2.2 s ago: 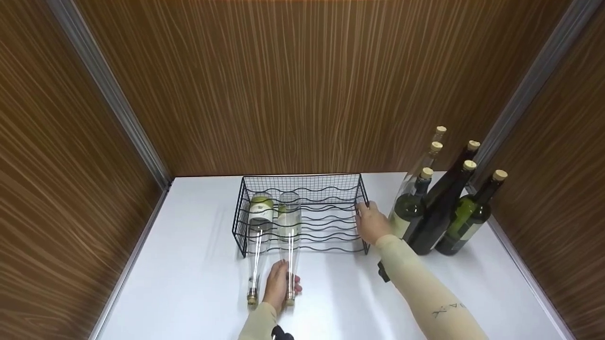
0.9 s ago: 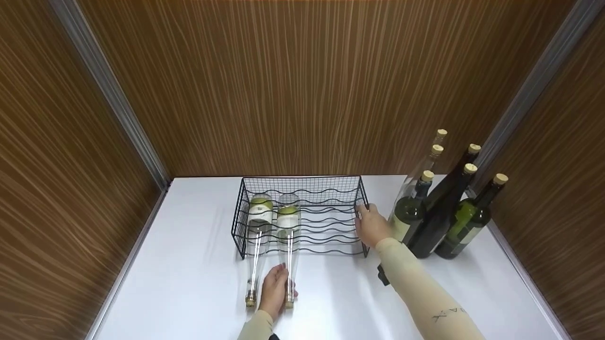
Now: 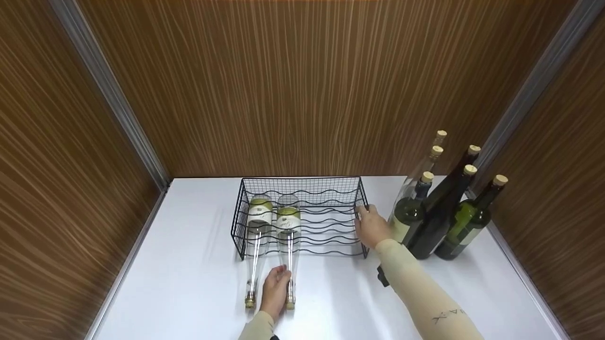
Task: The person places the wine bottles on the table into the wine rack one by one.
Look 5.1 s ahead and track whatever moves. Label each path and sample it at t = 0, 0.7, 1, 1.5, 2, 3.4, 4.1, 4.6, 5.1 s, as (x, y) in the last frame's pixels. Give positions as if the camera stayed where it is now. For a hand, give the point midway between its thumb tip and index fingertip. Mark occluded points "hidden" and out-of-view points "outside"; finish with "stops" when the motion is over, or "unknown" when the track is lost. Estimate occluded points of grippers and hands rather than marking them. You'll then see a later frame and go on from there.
green wine bottle with blue neck foil: (406, 218) (406, 218) (406, 218) (406, 218) (406, 218) (406, 218) (402, 222) (401, 224) (398, 235)
left hand: (293, 265) (295, 266) (293, 265) (291, 266) (289, 267) (273, 217) stops
right hand: (360, 212) (360, 212) (360, 212) (360, 212) (361, 212) (429, 186) (416, 193) (415, 195) (411, 207)

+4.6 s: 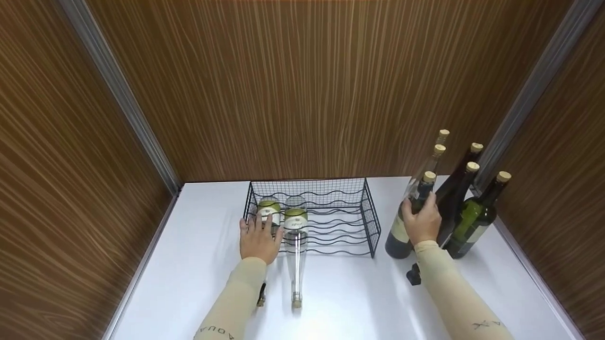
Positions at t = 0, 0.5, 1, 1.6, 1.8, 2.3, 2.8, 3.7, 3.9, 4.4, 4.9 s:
green wine bottle with blue neck foil: (406, 222) (404, 233) (404, 246) (402, 254) (401, 254) (404, 253) (404, 253) (398, 252) (392, 251) (385, 248) (388, 246)
left hand: (282, 219) (282, 219) (283, 219) (282, 218) (280, 217) (251, 216) stops
right hand: (419, 194) (416, 205) (414, 218) (411, 226) (411, 228) (407, 253) (401, 258) (395, 260) (394, 260) (390, 259) (395, 256)

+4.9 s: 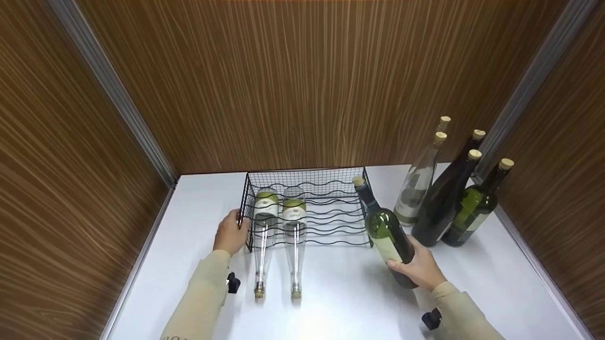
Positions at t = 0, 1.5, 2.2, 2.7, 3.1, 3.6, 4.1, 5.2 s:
green wine bottle with blue neck foil: (388, 236) (355, 274) (345, 286) (338, 289) (340, 284) (334, 280) (329, 273) (331, 245)
left hand: (250, 211) (340, 275) (334, 282) (323, 290) (321, 294) (319, 298) (318, 293) (332, 265)
right hand: (395, 246) (386, 272) (375, 284) (365, 268) (381, 218) (377, 199) stops

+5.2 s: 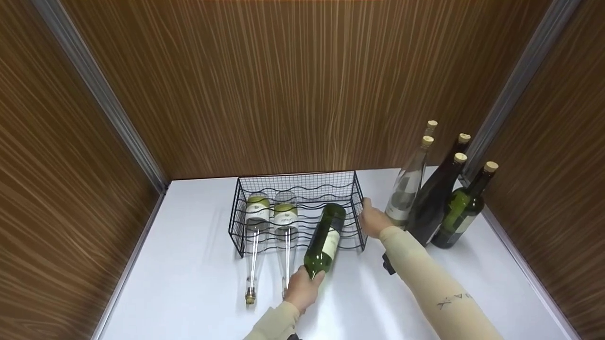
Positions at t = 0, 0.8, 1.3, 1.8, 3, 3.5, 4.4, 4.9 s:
green wine bottle with blue neck foil: (322, 249) (317, 236) stops
left hand: (323, 269) (326, 254) (326, 252) (329, 268) (330, 268) (331, 269) (321, 278) (288, 263)

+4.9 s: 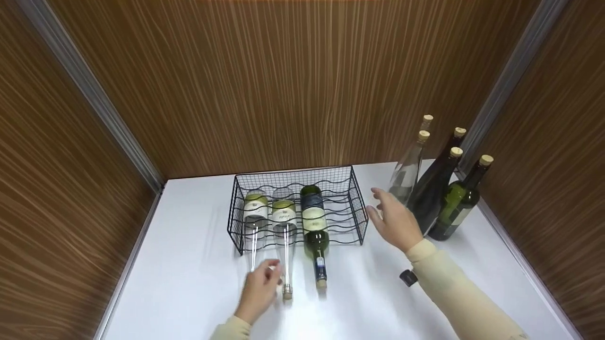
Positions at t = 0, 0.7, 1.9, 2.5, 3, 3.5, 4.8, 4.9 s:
green wine bottle with dark neck foil: (456, 204) (456, 204) (456, 204) (455, 208) (456, 221) (452, 231) (412, 239) (409, 238)
left hand: (287, 260) (246, 221) (277, 209) (275, 209) (249, 201) (240, 211) stops
right hand: (375, 195) (454, 172) (473, 181) (473, 185) (475, 199) (473, 210) (429, 219) (427, 217)

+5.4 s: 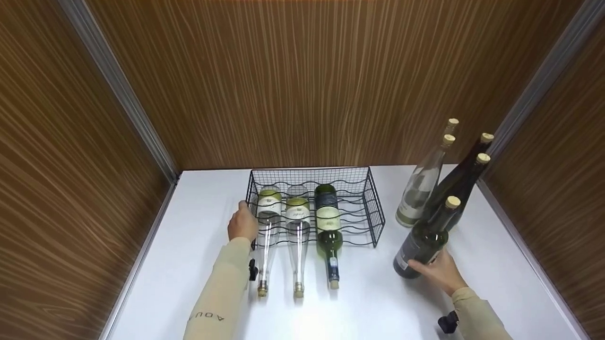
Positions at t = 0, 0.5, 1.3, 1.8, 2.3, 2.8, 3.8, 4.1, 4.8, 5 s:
green wine bottle with dark neck foil: (423, 243) (421, 241) (414, 238) (412, 232) (407, 231) (401, 233) (375, 272) (368, 287) (359, 301) (360, 301)
left hand: (255, 207) (254, 207) (254, 206) (254, 205) (254, 205) (252, 200) (336, 250) (347, 280) (346, 303) (347, 304)
right hand: (422, 244) (415, 248) (409, 245) (410, 242) (410, 243) (408, 245) (393, 277) (389, 292) (382, 304) (382, 304)

